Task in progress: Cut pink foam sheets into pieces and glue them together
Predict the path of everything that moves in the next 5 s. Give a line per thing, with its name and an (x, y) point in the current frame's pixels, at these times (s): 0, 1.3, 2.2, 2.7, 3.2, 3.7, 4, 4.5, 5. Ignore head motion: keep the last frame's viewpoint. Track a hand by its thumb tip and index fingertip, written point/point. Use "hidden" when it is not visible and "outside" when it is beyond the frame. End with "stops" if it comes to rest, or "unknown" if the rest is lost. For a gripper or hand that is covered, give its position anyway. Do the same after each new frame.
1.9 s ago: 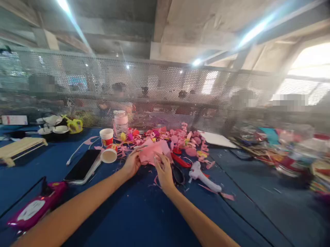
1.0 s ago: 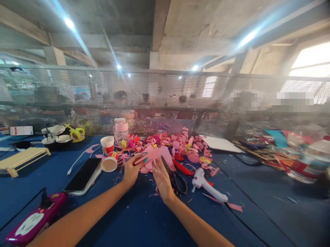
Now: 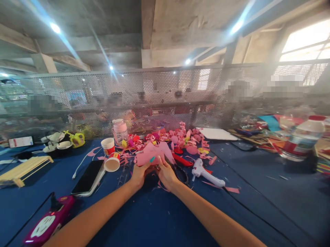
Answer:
folded pink foam strip: (150, 158) hidden (139, 138) (139, 138) (144, 143) (148, 148) (150, 149) stops
blue-handled scissors: (178, 174) (170, 161) (163, 157) (166, 158) (171, 165) stops
right hand: (158, 158)/(154, 157) (166, 159)/(167, 162) (169, 158)/(167, 161) (165, 163)/(162, 160) (165, 161)/(165, 168) (164, 164)/(164, 167) stops

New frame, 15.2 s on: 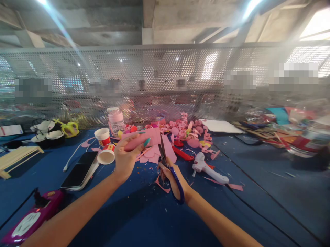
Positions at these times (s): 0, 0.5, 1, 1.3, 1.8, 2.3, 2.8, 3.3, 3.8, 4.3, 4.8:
folded pink foam strip: (143, 139) (144, 143) (146, 144) stops
left hand: (145, 143)/(138, 135) (147, 146)/(141, 137) (149, 147)/(143, 139) stops
right hand: (161, 164)/(161, 169) (162, 165)/(160, 169) (161, 164)/(160, 167) (161, 165)/(158, 164) (160, 163)/(157, 162) (160, 163)/(157, 162) (160, 163)/(158, 163) (161, 163)/(158, 163) (162, 162)/(158, 163) (162, 161)/(159, 166) (162, 161)/(161, 167)

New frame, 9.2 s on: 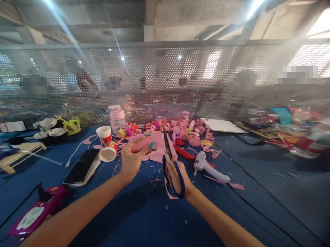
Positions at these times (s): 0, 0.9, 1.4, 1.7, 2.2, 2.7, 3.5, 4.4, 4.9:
folded pink foam strip: (147, 143) (129, 149) (135, 149) stops
blue-handled scissors: (169, 164) (158, 171) stops
small pink foam cutout: hidden (166, 160) (159, 151) (158, 149) (162, 158) (160, 158) (157, 156) (161, 155) (157, 148)
left hand: (151, 145)/(144, 137) (144, 154)/(147, 142) (144, 155)/(150, 143) (154, 161)/(158, 148) (156, 166)/(163, 160) (153, 161)/(157, 151) (154, 158)/(156, 156) (151, 155)/(154, 153) (148, 151)/(152, 152)

